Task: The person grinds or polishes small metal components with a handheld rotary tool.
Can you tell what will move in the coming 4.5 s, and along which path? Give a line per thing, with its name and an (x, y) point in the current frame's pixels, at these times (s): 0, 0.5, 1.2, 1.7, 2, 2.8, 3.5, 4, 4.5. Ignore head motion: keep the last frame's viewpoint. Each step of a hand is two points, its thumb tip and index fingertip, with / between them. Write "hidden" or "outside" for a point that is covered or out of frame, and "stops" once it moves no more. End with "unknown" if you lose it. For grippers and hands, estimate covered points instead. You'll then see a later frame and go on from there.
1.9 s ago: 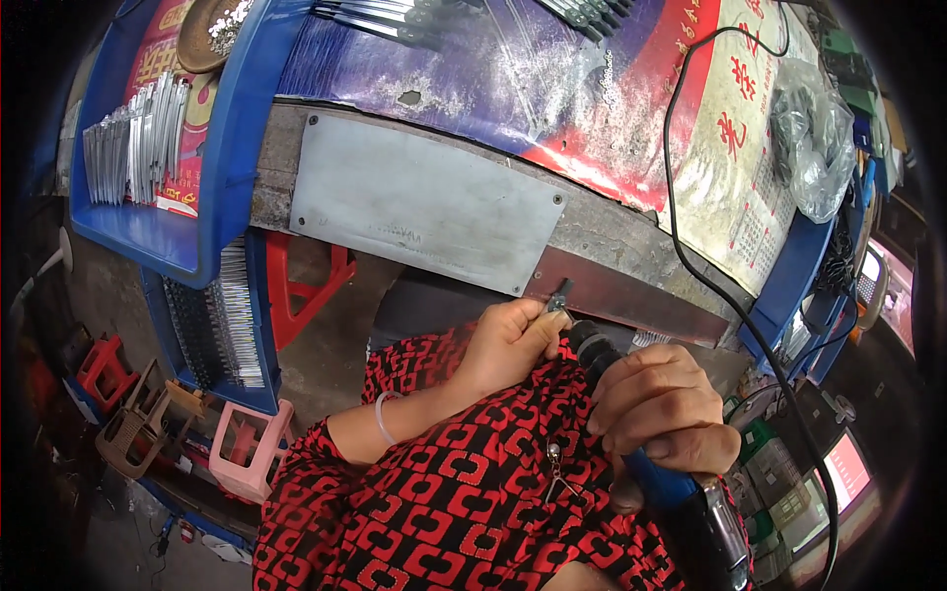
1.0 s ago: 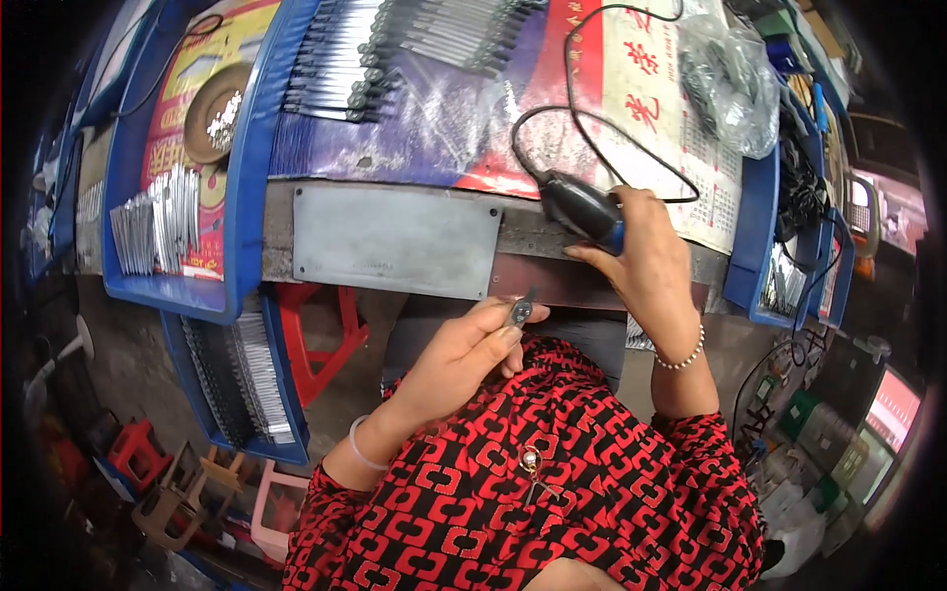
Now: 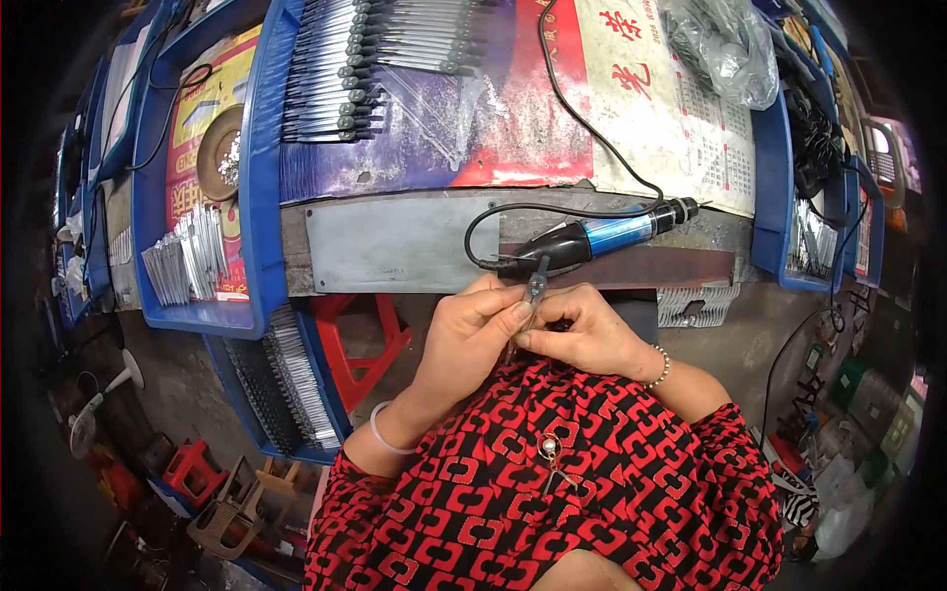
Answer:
blue and black corded rotary tool: (604, 236) (604, 236) (604, 236) (604, 236) (604, 236) (602, 231) (681, 376) (610, 405) (591, 409)
metal drawing compass with gray head: (527, 307) (522, 316) (524, 313) (517, 325) (514, 324) (502, 310) (535, 303) stops
left hand: (525, 309)/(535, 297) (517, 318)/(530, 306) (519, 311)/(528, 290) (508, 327)/(520, 307) (513, 319)/(545, 301) (497, 311)/(516, 318) (544, 302)/(561, 306) (547, 305)/(549, 333) (548, 304)/(551, 335)
right hand: (522, 337)/(539, 341) (519, 347)/(532, 348) (515, 341)/(521, 352) (508, 355)/(511, 366) (514, 346)/(509, 358) (607, 256)/(588, 197) (657, 453)/(717, 333) (594, 458)/(616, 379) (592, 422)/(600, 397)

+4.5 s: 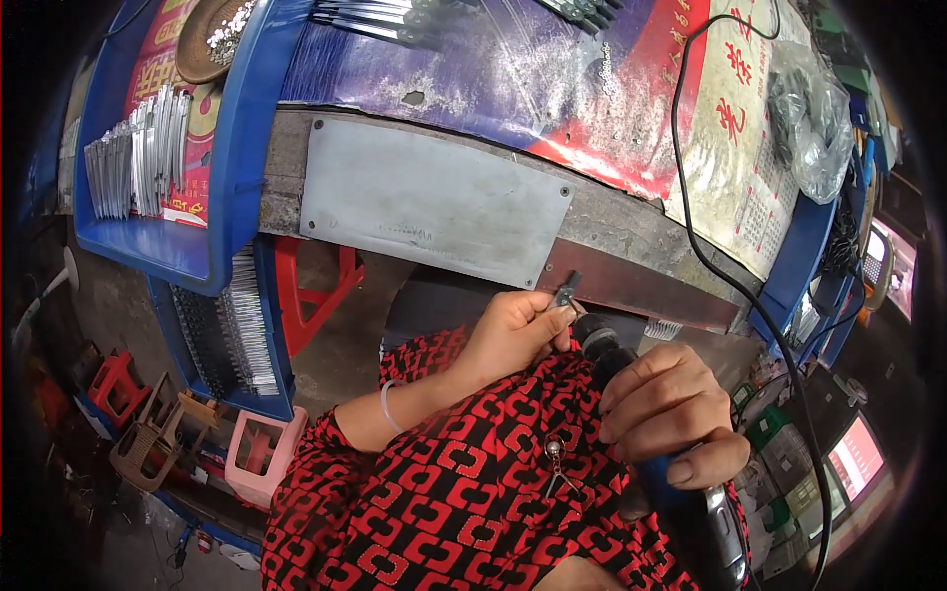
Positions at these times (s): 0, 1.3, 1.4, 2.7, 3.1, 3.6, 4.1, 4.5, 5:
blue and black corded rotary tool: (666, 476) (673, 476) (674, 476) (691, 322) (718, 356) (730, 359) (722, 339) (757, 338) (793, 318)
metal drawing compass with gray head: (561, 303) (560, 304) (561, 303) (589, 321) (474, 299) (237, 270) hidden hidden hidden
left hand: (571, 307)/(563, 338) (575, 309)/(568, 336) (574, 309)/(568, 336) (572, 331)/(582, 313) (466, 310)/(454, 289) (223, 268)/(221, 263) (244, 245)/(224, 241) (231, 250)/(208, 254) (420, 274)/(424, 268)
right hand: (656, 483)/(679, 468) (656, 468)/(673, 446) (657, 467)/(674, 445) (677, 355)/(644, 279) (725, 381)/(722, 280) (743, 399)/(734, 277) (716, 376)/(707, 277) (740, 375)/(732, 274) (783, 344)/(770, 265)

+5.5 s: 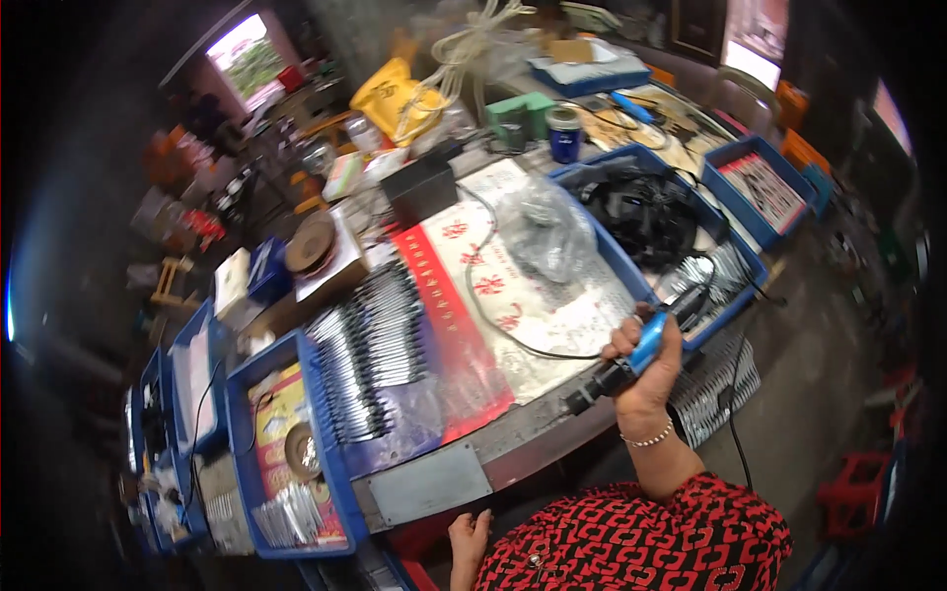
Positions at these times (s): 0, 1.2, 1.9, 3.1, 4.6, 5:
blue and black corded rotary tool: (647, 343) (583, 368) (560, 379) (605, 362) (604, 341) (610, 355)
metal drawing compass with gray head: hidden hidden hidden hidden (399, 253) (462, 416)
left hand: (488, 511)/(485, 523) (515, 504)/(504, 515) (531, 494)/(524, 496) (446, 435)/(444, 426) (406, 269)/(399, 256) (471, 418)/(470, 400)
right hand: (673, 316)/(642, 309) (592, 337)/(565, 331) (565, 364)/(540, 342) (618, 359)/(593, 324) (598, 353)/(580, 326) (612, 349)/(592, 318)

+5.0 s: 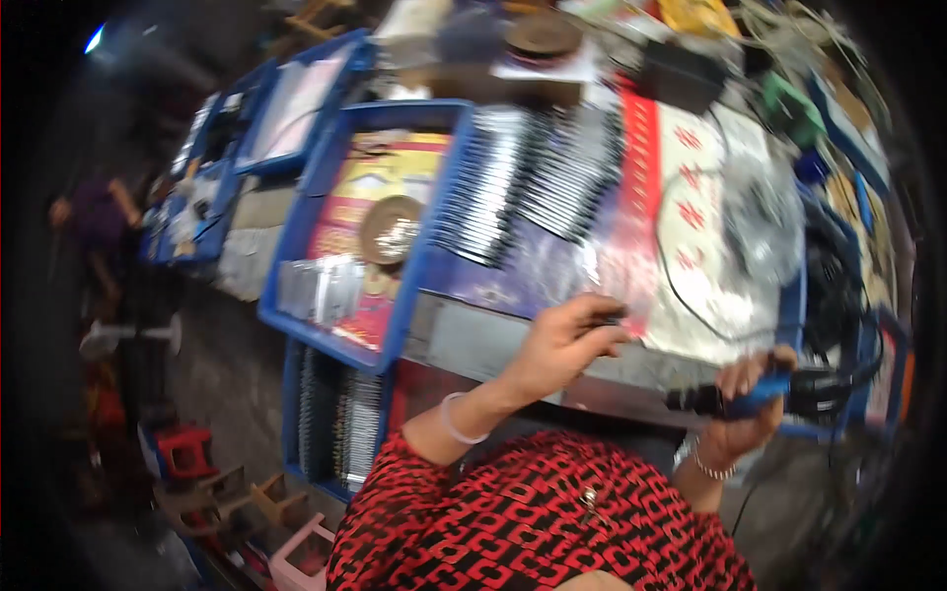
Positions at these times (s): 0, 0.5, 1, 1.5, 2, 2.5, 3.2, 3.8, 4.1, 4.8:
blue and black corded rotary tool: (764, 393) (739, 367) (716, 334) (705, 318) (687, 310) (697, 328) (704, 364) (681, 354) (670, 350) (680, 354)
metal drawing compass with gray head: (604, 322) (558, 384) (572, 364) (562, 355) (550, 365) (576, 344) (581, 362) (536, 351) (533, 355) (541, 355)
left hand: (614, 332)/(620, 312) (564, 369)/(573, 366) (572, 358)/(579, 360) (562, 353)/(571, 355) (555, 349)/(565, 353) (573, 332)/(586, 336) (586, 333)/(593, 346) (525, 328)/(543, 343) (523, 330)/(548, 342) (532, 334)/(557, 341)
right hand: (773, 393)/(774, 349) (759, 366)/(767, 321) (731, 326)/(740, 284) (723, 317)/(726, 274) (686, 302)/(708, 262) (718, 324)/(723, 276) (736, 379)/(739, 306) (630, 352)/(656, 310) (633, 366)/(653, 318) (643, 371)/(668, 324)

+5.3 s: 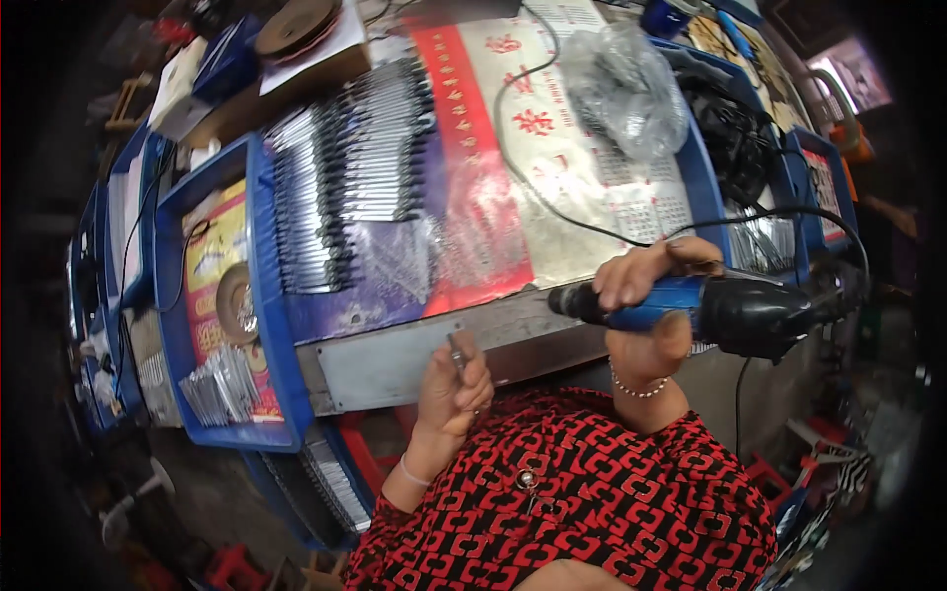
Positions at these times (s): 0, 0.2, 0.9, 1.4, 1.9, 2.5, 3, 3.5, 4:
blue and black corded rotary tool: (669, 304) (636, 279) (581, 248) (626, 347) (627, 402) (640, 411) (634, 406) (630, 406) (663, 423)
metal drawing compass with gray head: (462, 366) (457, 358) (449, 346) (486, 351) (487, 360) (487, 360) (492, 358) (497, 364) (479, 365)
left hand: (429, 345)/(461, 350) (427, 347)/(458, 347) (425, 336)/(441, 332) (462, 317)/(485, 320) (466, 332)/(497, 341) (461, 333)/(492, 344) (464, 333)/(500, 342) (473, 339)/(507, 345) (451, 349)/(484, 355)
right hand: (673, 323)/(673, 236) (631, 294)/(645, 212) (561, 254)/(583, 184) (658, 410)/(653, 272) (646, 464)/(652, 330) (654, 484)/(669, 352) (644, 480)/(653, 347) (638, 473)/(646, 345) (666, 486)/(682, 373)

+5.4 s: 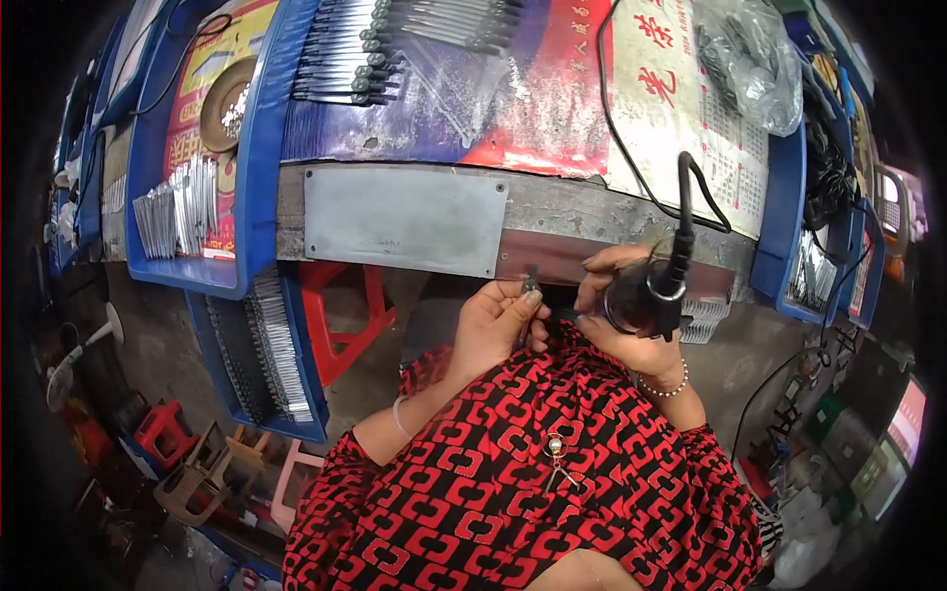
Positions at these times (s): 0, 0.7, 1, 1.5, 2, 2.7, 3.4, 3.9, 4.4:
blue and black corded rotary tool: (633, 301) (578, 277) (642, 286) (634, 393) (605, 417) (601, 407) (608, 403) (617, 398) (666, 300)
metal drawing compass with gray head: (527, 303) (531, 296) (537, 292) (542, 294) (544, 295) (544, 297) (545, 295) (544, 297) (535, 297)
left hand: (532, 295)/(532, 292) (536, 291)/(547, 312) (541, 292)/(558, 306) (549, 298)/(561, 313) (550, 299)/(556, 324) (550, 302)/(553, 331) (553, 300)/(562, 319) (552, 301)/(560, 322) (548, 300)/(545, 285)
right hand: (576, 320)/(596, 267) (549, 306)/(562, 262) (598, 304)/(616, 249) (609, 457)/(643, 363) (563, 447)/(586, 388) (584, 403)/(592, 371) (593, 403)/(602, 370) (598, 394)/(609, 360) (606, 331)/(629, 236)

